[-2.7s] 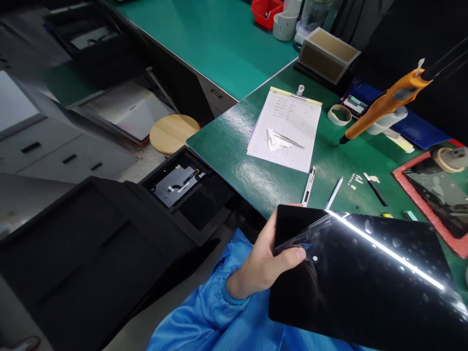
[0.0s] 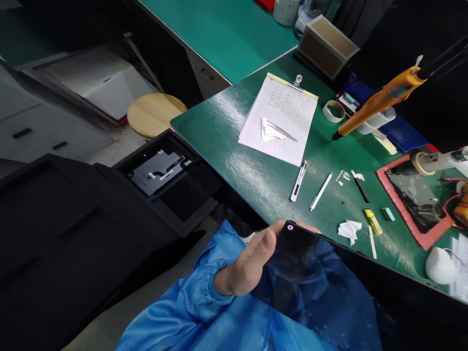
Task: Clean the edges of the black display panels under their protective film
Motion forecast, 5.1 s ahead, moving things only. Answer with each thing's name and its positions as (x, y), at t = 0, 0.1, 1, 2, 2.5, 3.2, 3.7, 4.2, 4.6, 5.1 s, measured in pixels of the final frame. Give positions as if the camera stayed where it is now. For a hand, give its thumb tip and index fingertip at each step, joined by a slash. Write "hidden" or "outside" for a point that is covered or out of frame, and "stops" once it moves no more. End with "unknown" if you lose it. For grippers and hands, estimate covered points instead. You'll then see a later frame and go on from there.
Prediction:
black display panel: (351, 297) (351, 297) (340, 274) (316, 256) (316, 262) (315, 268) (314, 268) (317, 267) (323, 274) (321, 269)
left hand: (274, 225)/(323, 247) (276, 226)/(324, 252) (277, 216)/(310, 241) (264, 205)/(267, 244) (266, 218)/(253, 253) (264, 256)/(264, 264) (266, 261)/(262, 266) (268, 270)/(266, 261) (275, 289)/(258, 268) (279, 285)/(275, 266)

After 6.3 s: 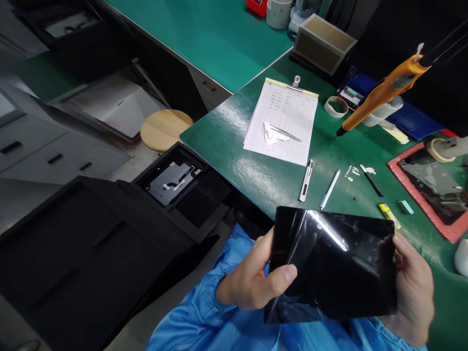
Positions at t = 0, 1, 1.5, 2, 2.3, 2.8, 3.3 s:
black display panel: (333, 265) (330, 262) (320, 258) (309, 275) (317, 270) (320, 264) (318, 260)
white pen-shaped tool: (330, 189) (330, 189) (330, 189) (330, 189) (336, 191) (354, 192) (358, 228)
left hand: (306, 279)/(322, 237) (300, 260)/(317, 227) (282, 227)/(293, 219) (278, 242)/(283, 235) (292, 236)/(295, 230) (298, 230)/(299, 223) (305, 229)/(307, 220)

